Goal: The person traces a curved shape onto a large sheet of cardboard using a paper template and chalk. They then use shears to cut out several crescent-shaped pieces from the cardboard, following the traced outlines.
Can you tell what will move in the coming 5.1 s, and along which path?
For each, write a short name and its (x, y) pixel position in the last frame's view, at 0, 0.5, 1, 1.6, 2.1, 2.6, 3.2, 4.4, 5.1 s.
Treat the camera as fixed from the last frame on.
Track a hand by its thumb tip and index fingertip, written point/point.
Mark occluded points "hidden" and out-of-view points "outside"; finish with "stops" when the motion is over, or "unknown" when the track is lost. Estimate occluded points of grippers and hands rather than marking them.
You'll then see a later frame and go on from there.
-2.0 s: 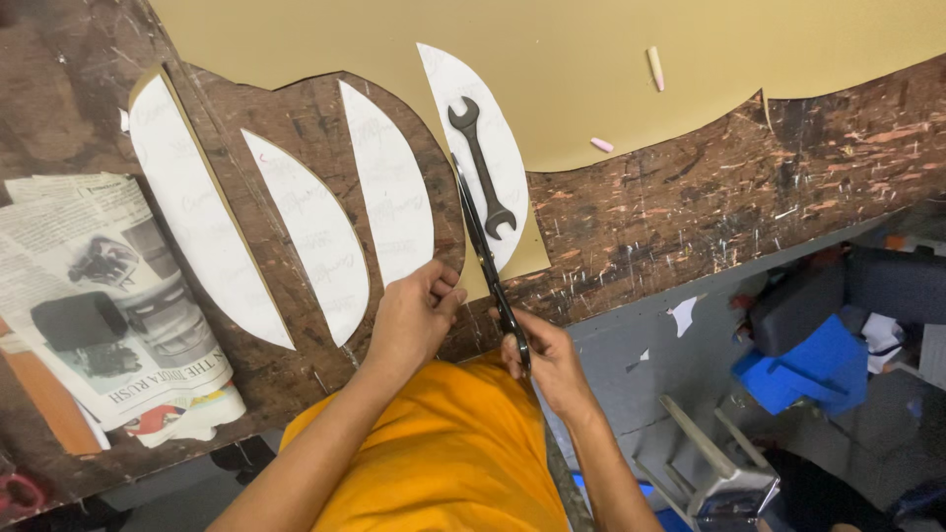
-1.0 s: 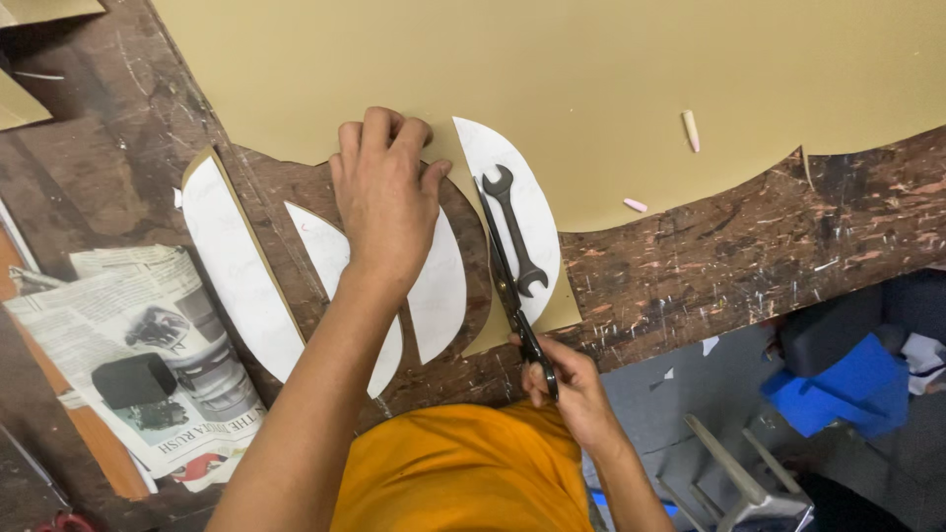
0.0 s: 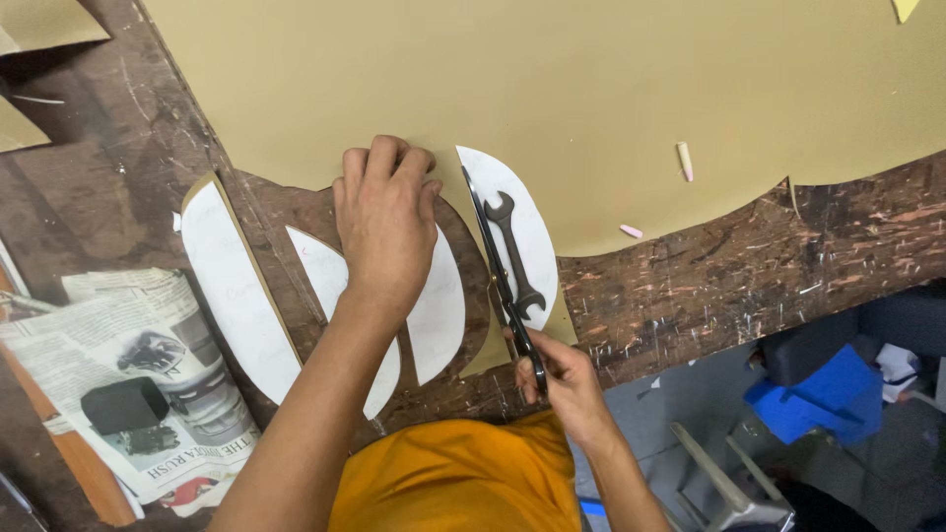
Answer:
large black shears: (506, 293) (501, 284) (495, 328) (574, 360) (527, 378) (473, 391) (466, 382) (481, 372) (490, 368)
left hand: (432, 189)/(430, 169) (433, 190)/(431, 172) (426, 198)/(426, 176) (445, 343)/(449, 313) (502, 323)/(546, 309) (516, 316)/(549, 303) (516, 313)/(548, 299) (514, 312)/(548, 298) (544, 311)/(572, 251)
right hand: (517, 360)/(508, 332) (515, 351)/(503, 326) (521, 403)/(516, 368) (565, 428)/(549, 405) (503, 436)/(488, 412) (452, 459)/(431, 425) (438, 443)/(424, 412) (455, 432)/(446, 404) (465, 428)/(461, 398)

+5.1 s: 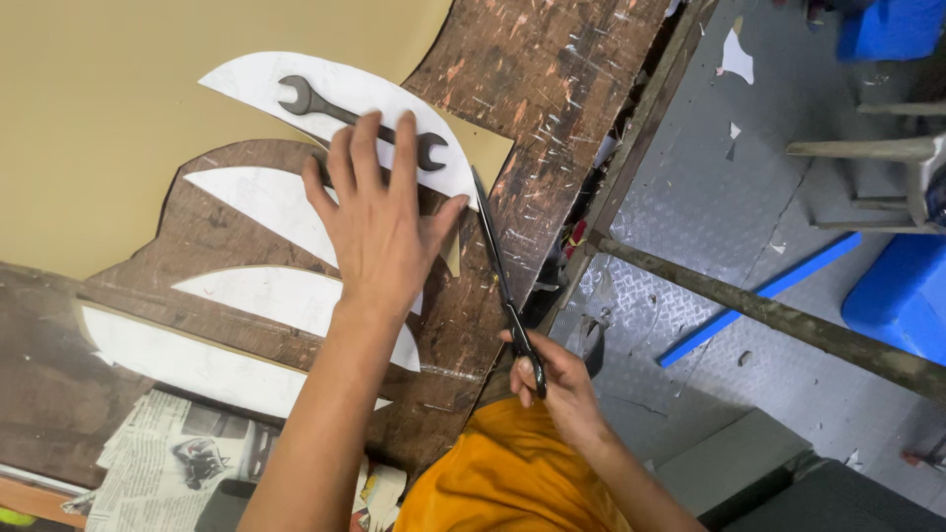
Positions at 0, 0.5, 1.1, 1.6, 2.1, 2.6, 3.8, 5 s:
large black shears: (506, 290) (506, 279) (509, 261) (514, 254) (518, 242) (518, 233) (530, 207) (522, 177)
left hand: (460, 204)/(411, 129) (457, 196)/(390, 115) (450, 197)/(389, 113) (446, 205)/(376, 114) (443, 214)/(375, 123) (443, 217)/(375, 127) (441, 221)/(372, 134) (412, 206)/(302, 135)
right hand: (518, 360)/(505, 335) (523, 346)/(511, 324) (531, 329)/(517, 308) (542, 318)/(528, 298) (551, 308)/(534, 289) (560, 299)/(542, 280) (599, 261)/(559, 241) (600, 219)/(557, 204)

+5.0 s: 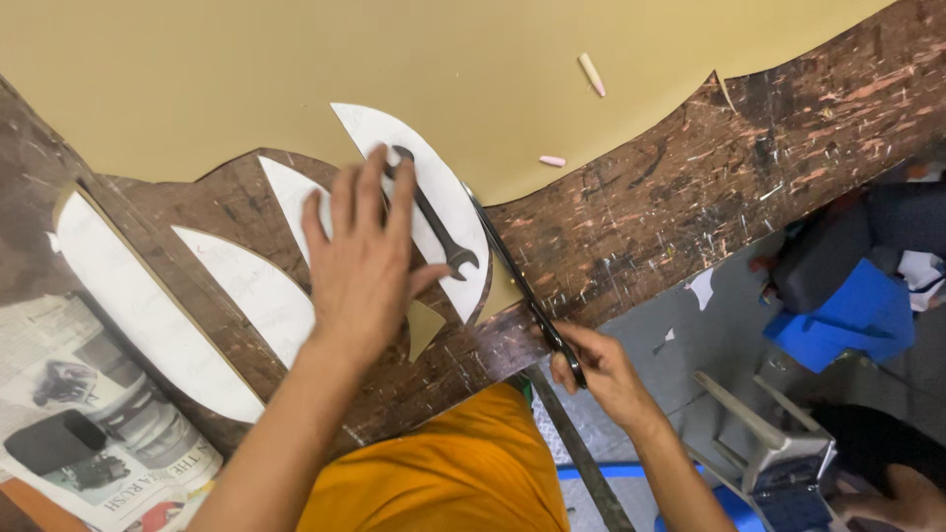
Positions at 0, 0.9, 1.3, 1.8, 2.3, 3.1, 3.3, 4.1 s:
large black shears: (525, 290) (525, 252) (527, 233) (526, 208) (531, 176) (538, 137) (545, 137) (534, 88)
left hand: (447, 272)/(406, 164) (428, 268)/(375, 154) (426, 265)/(375, 150) (429, 263)/(380, 150) (431, 256)/(382, 146) (439, 256)/(394, 143) (431, 255)/(395, 144) (419, 250)/(393, 142)
right hand: (564, 362)/(538, 327) (563, 318)/(545, 294) (577, 301)/(548, 275) (583, 268)/(552, 242) (593, 227)/(573, 200) (619, 166)/(591, 151) (627, 166)/(601, 145) (617, 93)/(597, 82)

